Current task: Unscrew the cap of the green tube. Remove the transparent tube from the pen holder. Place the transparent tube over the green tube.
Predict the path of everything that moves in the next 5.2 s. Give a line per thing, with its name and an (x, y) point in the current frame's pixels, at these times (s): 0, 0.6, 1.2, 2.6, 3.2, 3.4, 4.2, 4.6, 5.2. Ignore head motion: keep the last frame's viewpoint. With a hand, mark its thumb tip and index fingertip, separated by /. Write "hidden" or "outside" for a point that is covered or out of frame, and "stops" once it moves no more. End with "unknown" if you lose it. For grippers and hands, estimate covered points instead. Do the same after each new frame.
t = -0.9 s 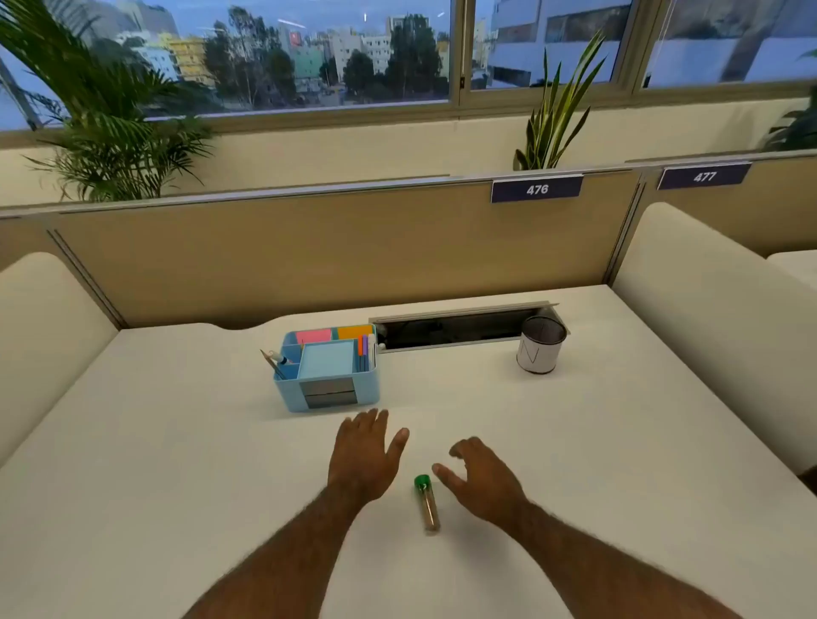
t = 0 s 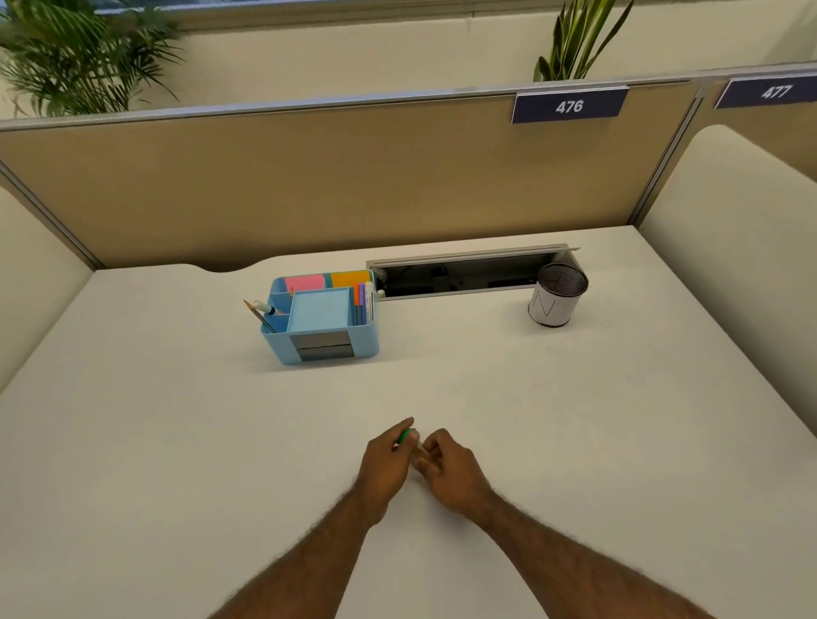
green screw cap: (402, 437) (409, 415) (420, 407) (395, 408) (393, 409) (391, 407) (407, 412) (409, 413) (415, 414)
transparent tube: hidden hidden (430, 419) (569, 277) (573, 261) (554, 272) (437, 423) stops
left hand: (416, 432)/(414, 419) (427, 416)/(425, 400) (418, 391)/(420, 389) (395, 394)/(395, 403) (394, 395)/(395, 403) (391, 395)/(394, 401) (402, 394)/(404, 392) (405, 396)/(407, 392) (410, 401)/(412, 393)
right hand: (414, 456)/(424, 457) (420, 435)/(414, 418) (430, 431)/(426, 415) (580, 282)/(581, 269) (580, 271)/(588, 258) (556, 283)/(564, 270) (438, 434)/(444, 422) (435, 429)/(442, 418) (433, 427)/(441, 418)

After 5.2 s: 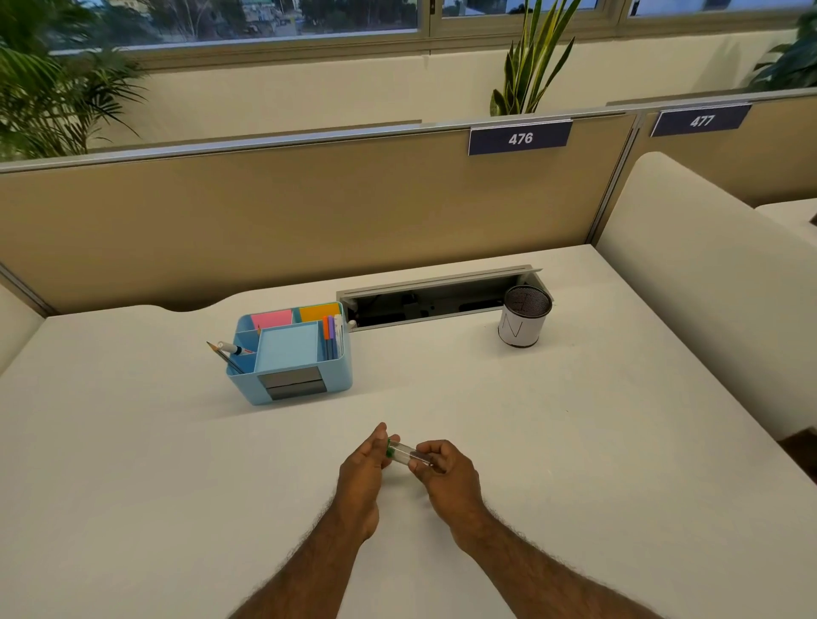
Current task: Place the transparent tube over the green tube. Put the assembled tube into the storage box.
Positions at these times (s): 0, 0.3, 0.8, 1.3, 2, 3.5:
green screw cap: (389, 449) (393, 452) (393, 430) (387, 423) (377, 413) (307, 347)
transparent tube: (412, 457) (414, 458) (408, 439) (415, 440) (393, 441) (285, 350)
left hand: (384, 435)/(387, 426) (386, 439)/(390, 428) (388, 425)/(396, 410) (396, 422)/(404, 408) (390, 413)/(387, 398) (293, 405)/(262, 365)
right hand: (409, 461)/(416, 451) (415, 457)/(419, 450) (416, 446)/(414, 443) (428, 428)/(412, 450) (376, 435)/(385, 435) (301, 356)/(310, 328)

